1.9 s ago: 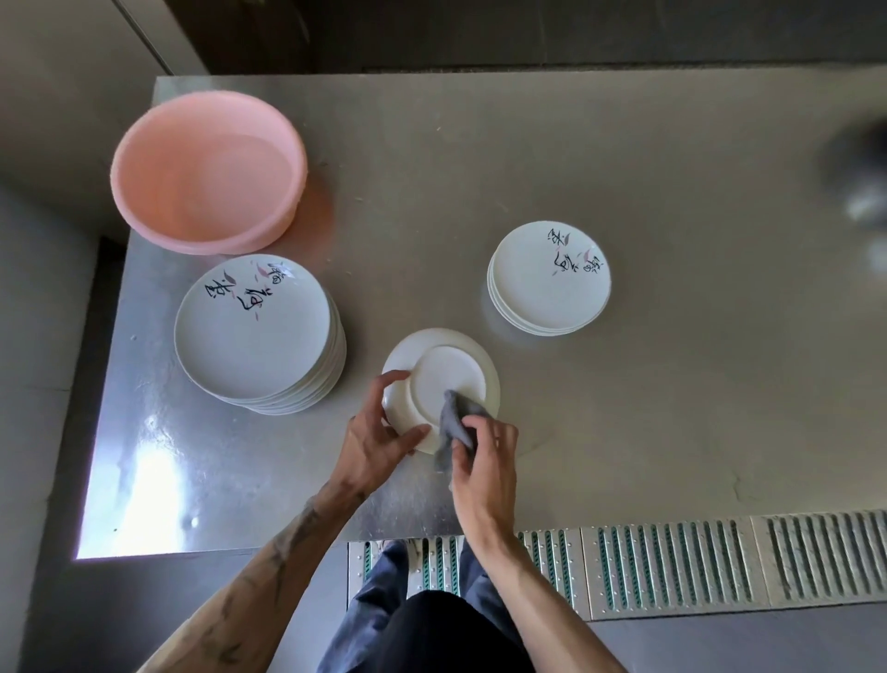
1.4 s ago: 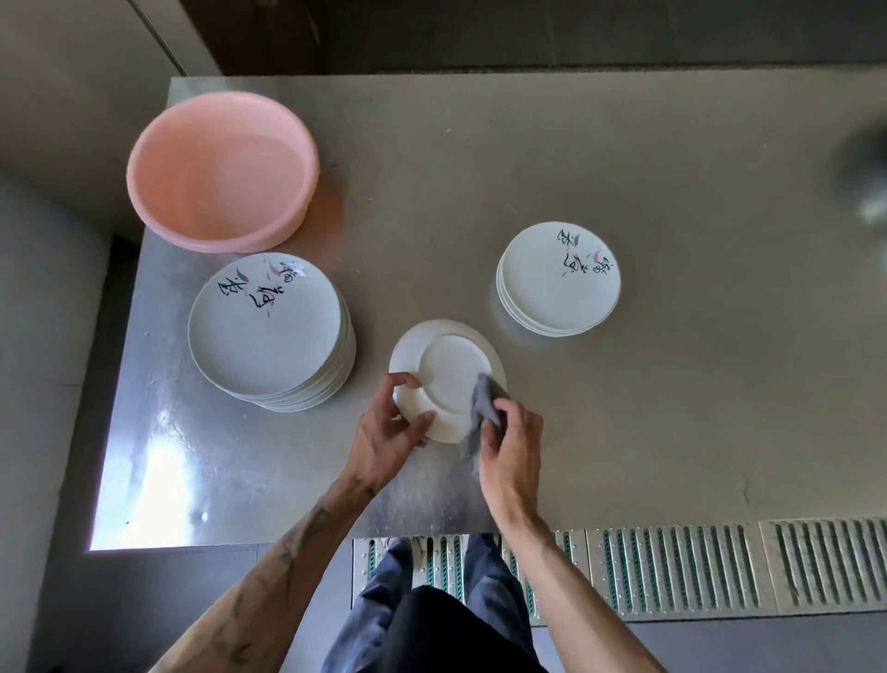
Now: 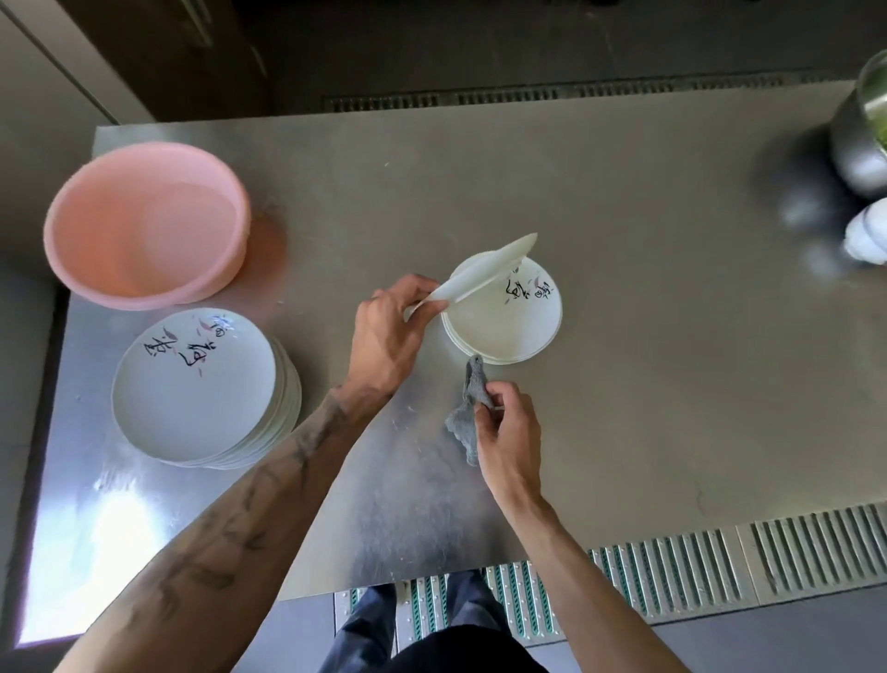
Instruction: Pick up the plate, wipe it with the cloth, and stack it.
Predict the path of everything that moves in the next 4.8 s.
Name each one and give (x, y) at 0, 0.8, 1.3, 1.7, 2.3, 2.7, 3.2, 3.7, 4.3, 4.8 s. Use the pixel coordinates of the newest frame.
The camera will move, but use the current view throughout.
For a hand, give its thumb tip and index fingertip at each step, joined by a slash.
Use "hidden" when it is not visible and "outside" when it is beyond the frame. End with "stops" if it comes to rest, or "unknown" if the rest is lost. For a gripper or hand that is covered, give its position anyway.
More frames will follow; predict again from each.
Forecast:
grey cloth: (470, 411) (474, 409) (472, 407) (460, 407) (406, 414) (408, 432) (395, 434) (396, 432) (480, 410) (428, 431)
white plate with calligraphy: (474, 275) (505, 302) stops
white plate with calligraphy: (194, 384) (194, 384) (194, 384) (194, 384) (194, 384) (197, 385) (195, 390) (185, 396) (380, 441) (409, 454)
left hand: (441, 296)/(438, 296) (476, 345)/(469, 328) (473, 354)/(471, 316) (418, 332)/(411, 310) (178, 402)/(127, 364) (176, 396)/(117, 382) (159, 397)/(115, 404) (148, 406)/(108, 408) (337, 426)/(316, 413) (379, 450)/(367, 421)
right hand: (485, 408)/(482, 393) (486, 406)/(486, 392) (485, 403)/(485, 388) (473, 401)/(472, 388) (422, 410)/(413, 396) (423, 426)/(418, 409) (412, 428)/(405, 412) (413, 426)/(406, 409) (489, 409)/(484, 395) (441, 439)/(435, 426)

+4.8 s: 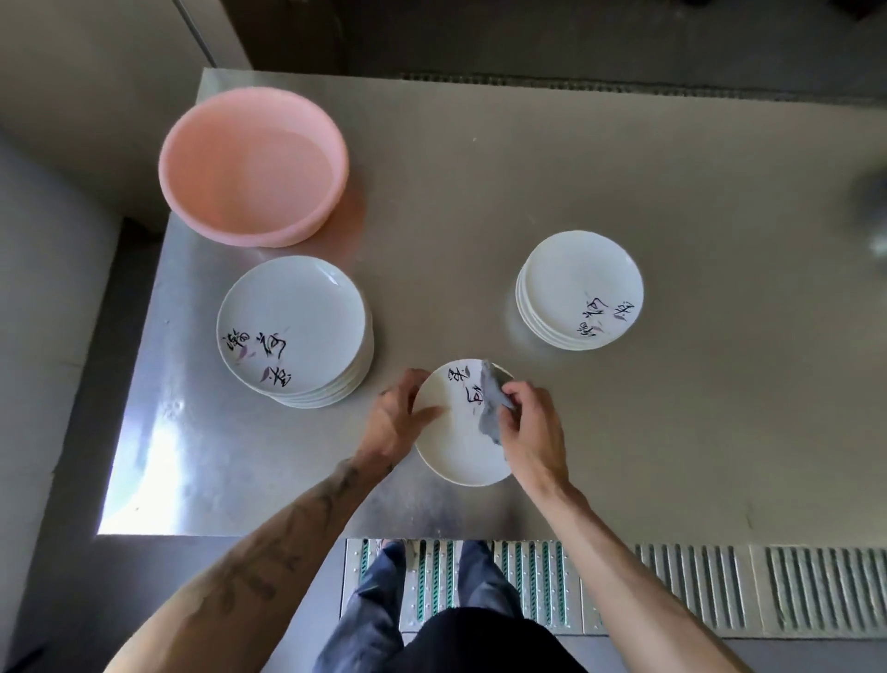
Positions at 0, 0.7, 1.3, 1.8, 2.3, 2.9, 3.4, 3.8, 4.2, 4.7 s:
grey cloth: (493, 402) (481, 414) (487, 429) (457, 421) (469, 412) (473, 425) (481, 399) (465, 410) (459, 421) (525, 381)
white plate with calligraphy: (471, 422) (469, 417) (470, 414) (469, 408) (477, 398) (473, 399) (464, 397) (458, 396) (457, 397) (456, 382)
left hand: (441, 413)/(433, 385) (444, 457)/(419, 377) (450, 456)/(415, 375) (458, 462)/(407, 395) (443, 444)/(413, 407) (445, 448)/(418, 413) (439, 443)/(417, 413) (440, 445)/(422, 407) (418, 447)/(425, 419) (442, 404)/(440, 403)
right hand: (505, 412)/(501, 398) (481, 429)/(484, 401) (479, 450)/(484, 422) (453, 447)/(449, 422) (470, 412)/(468, 390) (469, 441)/(471, 414) (471, 426)/(484, 394) (468, 417)/(476, 394) (472, 418)/(468, 409) (548, 376)/(548, 360)

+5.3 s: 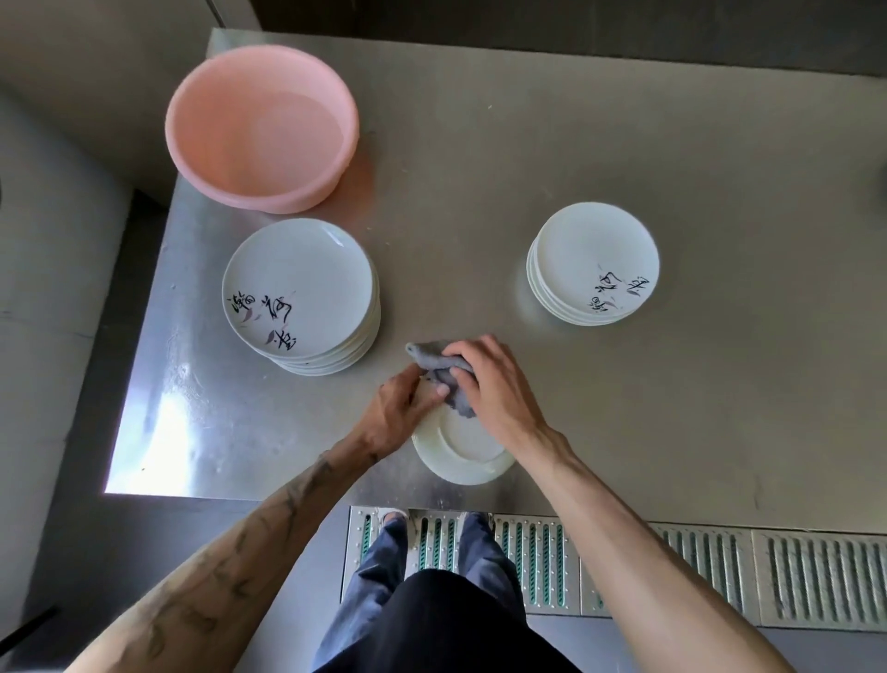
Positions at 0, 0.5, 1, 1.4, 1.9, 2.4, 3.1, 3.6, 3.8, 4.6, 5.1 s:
grey cloth: (445, 372) (482, 379) (507, 373) (507, 387) (492, 408) (497, 415) (498, 410) (505, 400) (489, 414) (501, 403) (501, 400)
white plate with calligraphy: (466, 427) (467, 412) (470, 391) (469, 385) (473, 384) (473, 386) (476, 380) (468, 374) (473, 381) (476, 369) (477, 372)
left hand: (448, 390)/(443, 377) (443, 433)/(444, 359) (454, 408)/(436, 351) (442, 422)/(432, 356) (449, 415)/(438, 356) (452, 418)/(438, 370) (454, 415)/(439, 386) (453, 413)/(434, 362) (461, 418)/(442, 363) (454, 404)/(440, 368) (461, 400)/(443, 369)
right hand: (459, 371)/(450, 355) (498, 379)/(485, 354) (515, 378)/(515, 358) (516, 390)/(520, 368) (496, 416)/(502, 399) (505, 421)/(508, 403) (508, 420)/(508, 402) (518, 401)/(520, 385) (499, 422)/(499, 404) (513, 407)/(515, 391) (509, 411)/(512, 393)

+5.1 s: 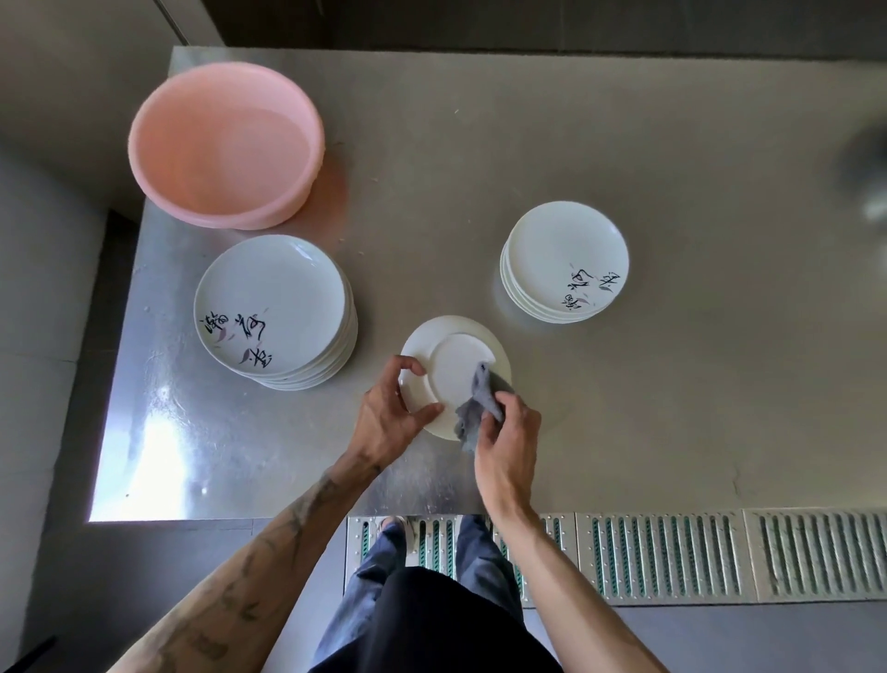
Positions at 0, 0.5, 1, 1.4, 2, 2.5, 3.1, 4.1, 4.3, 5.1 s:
grey cloth: (481, 402) (460, 415) (485, 392) (485, 388) (498, 401) (525, 380) (535, 362) (539, 366) (535, 366) (485, 365)
white plate with calligraphy: (455, 376) (456, 374) (455, 368) (457, 368) (451, 351) (522, 236) (578, 251) (572, 255) stops
left hand: (440, 405)/(421, 375) (441, 396)/(421, 374) (438, 394)/(427, 382) (438, 394)/(431, 384) (433, 369)/(403, 339) (490, 256)/(482, 252) (534, 270)/(541, 272) (526, 294)/(528, 279) (541, 302)/(535, 275) (237, 317)/(205, 295)
right hand: (489, 412)/(491, 394) (467, 428)/(468, 407) (492, 405)/(493, 386) (497, 402)/(498, 384) (516, 405)/(514, 389) (545, 381)/(540, 365) (553, 368)/(549, 350) (557, 371)/(554, 353) (553, 370)/(551, 352) (505, 369)/(497, 355)

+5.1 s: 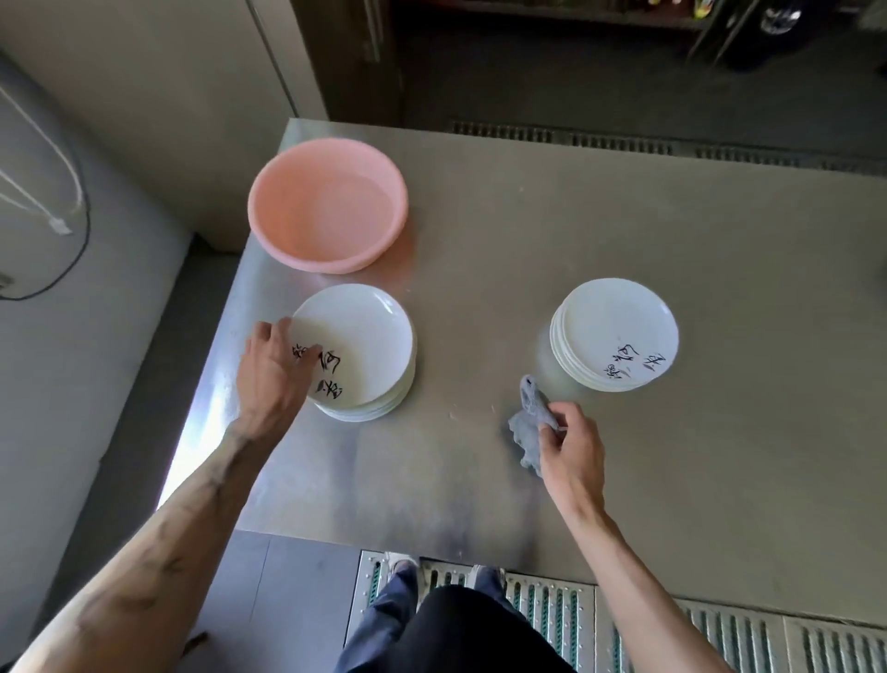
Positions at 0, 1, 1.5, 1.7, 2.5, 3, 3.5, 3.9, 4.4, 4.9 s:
grey cloth: (531, 423) (529, 424) (572, 423) (548, 430) (484, 420) (482, 428) (482, 417) (517, 416) (504, 412) (507, 441)
white plate with calligraphy: (351, 347) (368, 345) (486, 425) (491, 437) (502, 439) stops
left hand: (317, 351)/(293, 329) (332, 351)/(307, 340) (450, 412)/(440, 397) (456, 426)/(444, 409) (477, 477)/(456, 400) (478, 478)/(457, 399) (484, 481)/(457, 402) (485, 480)/(455, 398) (488, 483)/(455, 399) (491, 484)/(453, 404)
right hand: (550, 429)/(543, 415) (548, 428)/(542, 412) (591, 428)/(587, 413) (565, 438)/(561, 420) (474, 432)/(478, 406) (474, 444)/(474, 415) (471, 430)/(476, 401) (508, 432)/(514, 403) (496, 433)/(506, 401) (500, 467)/(507, 439)

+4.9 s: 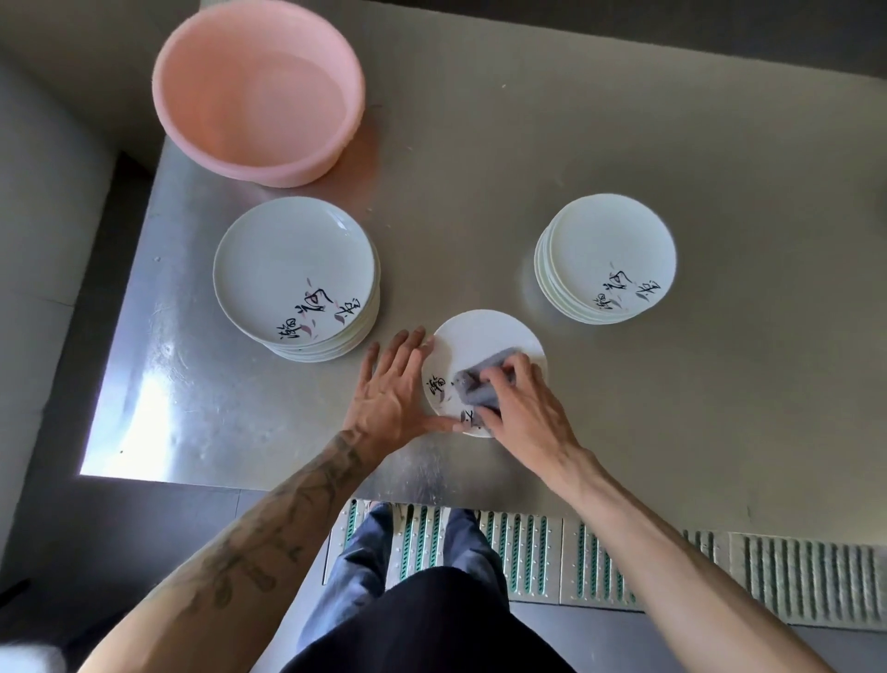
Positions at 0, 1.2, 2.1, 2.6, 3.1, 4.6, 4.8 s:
grey cloth: (485, 380) (496, 379) (467, 355) (495, 391) (557, 373) (511, 377) (512, 387)
white plate with calligraphy: (484, 373) (484, 373) (482, 370) (486, 372) (499, 354) (480, 396) (479, 381)
left hand: (467, 427)/(425, 341) (470, 427)/(426, 340) (472, 427)/(424, 339) (472, 433)/(446, 346) (469, 394)/(460, 357) (453, 444)/(450, 360) (446, 425)/(447, 344)
right hand: (478, 408)/(485, 378) (487, 389)/(503, 353) (467, 390)/(458, 350) (502, 413)/(499, 391) (581, 383)/(574, 364) (518, 391)/(517, 364) (511, 409)/(517, 381)

